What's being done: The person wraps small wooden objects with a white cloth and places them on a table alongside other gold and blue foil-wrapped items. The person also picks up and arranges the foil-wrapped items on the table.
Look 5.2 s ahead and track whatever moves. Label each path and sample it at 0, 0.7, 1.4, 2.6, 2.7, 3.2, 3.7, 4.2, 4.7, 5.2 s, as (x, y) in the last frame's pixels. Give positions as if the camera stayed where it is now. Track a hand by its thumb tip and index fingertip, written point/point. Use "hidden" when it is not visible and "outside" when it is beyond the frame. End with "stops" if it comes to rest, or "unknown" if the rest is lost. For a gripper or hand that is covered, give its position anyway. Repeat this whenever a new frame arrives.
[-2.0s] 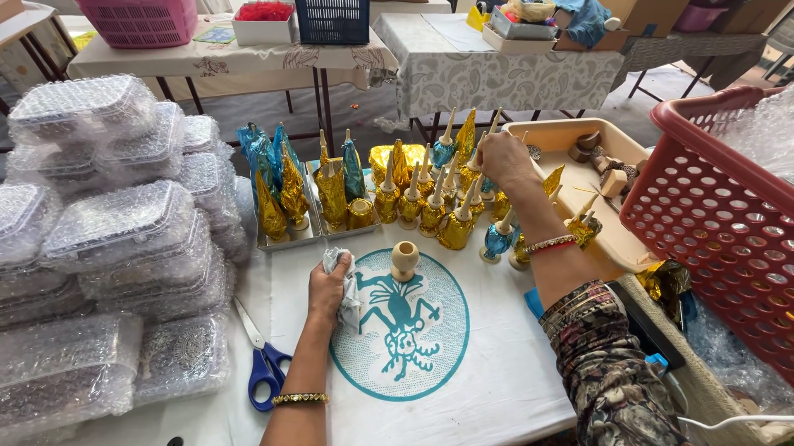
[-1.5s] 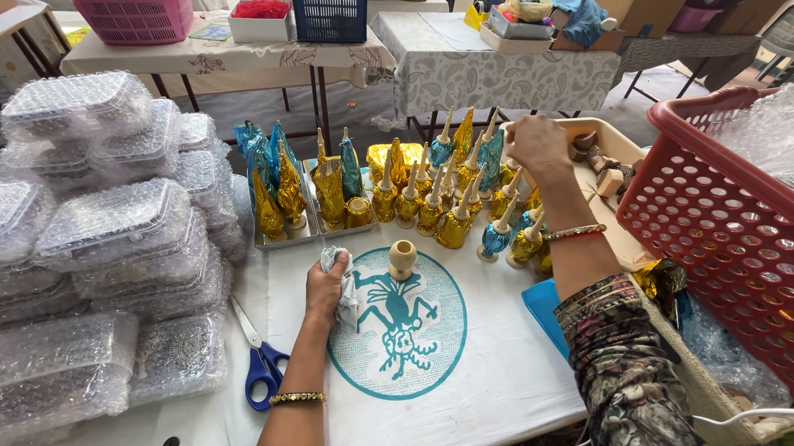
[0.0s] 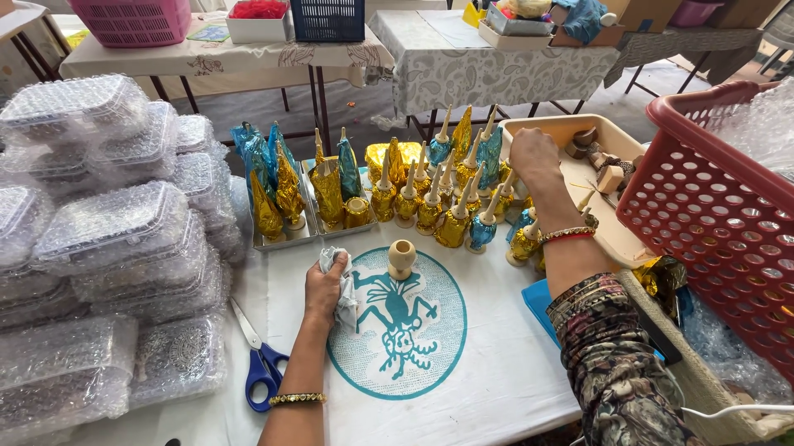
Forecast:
tall gold-green foil-wrapped piece: hidden hidden (557, 247) (557, 247) (557, 247) (557, 247) (557, 247) (568, 240) (543, 235) (543, 235)
gold foil-wrapped piece with wooden spike: (586, 221) (586, 221) hidden hidden hidden hidden hidden hidden (564, 235) (562, 239)
right hand: (518, 149)/(521, 151) (506, 177)/(504, 172) (554, 201)/(548, 194) (539, 178)/(542, 174) (538, 181)/(538, 179) (526, 205)/(526, 199) (518, 203)/(527, 195) (577, 204)/(579, 197) (564, 207)/(561, 201) (562, 169)/(564, 155)

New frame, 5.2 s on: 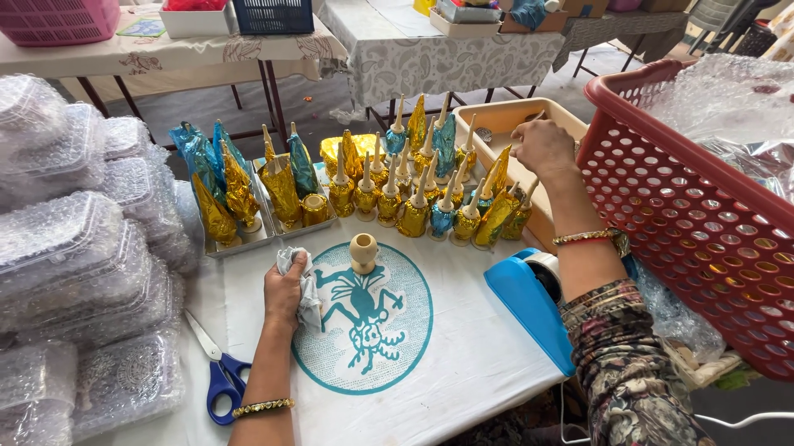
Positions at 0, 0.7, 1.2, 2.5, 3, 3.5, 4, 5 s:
white cloth: (304, 284) (303, 286) (303, 285) (281, 275) (286, 273) (289, 253) (283, 256) (303, 245)
small tapered wooden stick: hidden hidden hidden hidden hidden (317, 237) (331, 249) (336, 240)
gold foil-wrapped piece with wooden spike: (517, 219) (517, 216) (514, 212) (511, 202) stops
left hand: (302, 252)/(307, 259) (301, 254)/(306, 261) (301, 254)/(308, 260) (260, 252)/(274, 251) (253, 251)/(276, 253) (296, 253)/(296, 237) (298, 255)/(300, 243) (303, 245)/(312, 231)
right hand: (512, 152)/(514, 139) (524, 166)/(527, 162) (524, 174)/(523, 167) (298, 299)/(280, 275) (309, 282)/(302, 283) (314, 255)/(320, 236) (312, 265)/(313, 251) (326, 245)/(324, 238)

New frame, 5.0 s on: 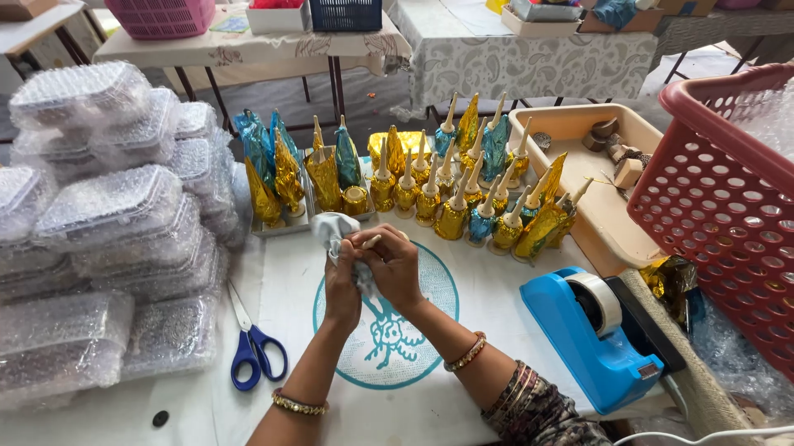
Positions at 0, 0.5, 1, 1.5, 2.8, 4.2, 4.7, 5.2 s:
white cloth: (339, 242) (336, 244) (344, 253) (342, 255) (316, 266) (355, 256) (356, 264) (343, 252)
small tapered wooden stick: (370, 242) (366, 246) (370, 242) (378, 241) (346, 284) (380, 270) (381, 271) (369, 276)
left hand: (338, 242)/(349, 229) (330, 239)/(349, 248) (341, 243)/(357, 250) (337, 240)/(352, 237) (279, 238)/(306, 254) (349, 253)/(368, 249) (356, 254)/(371, 268) (355, 258)/(359, 247)
right hand: (360, 245)/(358, 238) (353, 256)/(353, 245) (357, 249)/(359, 236) (373, 246)/(373, 237) (340, 299)/(344, 275) (365, 277)/(363, 267) (367, 276)/(368, 269) (373, 270)/(368, 256)

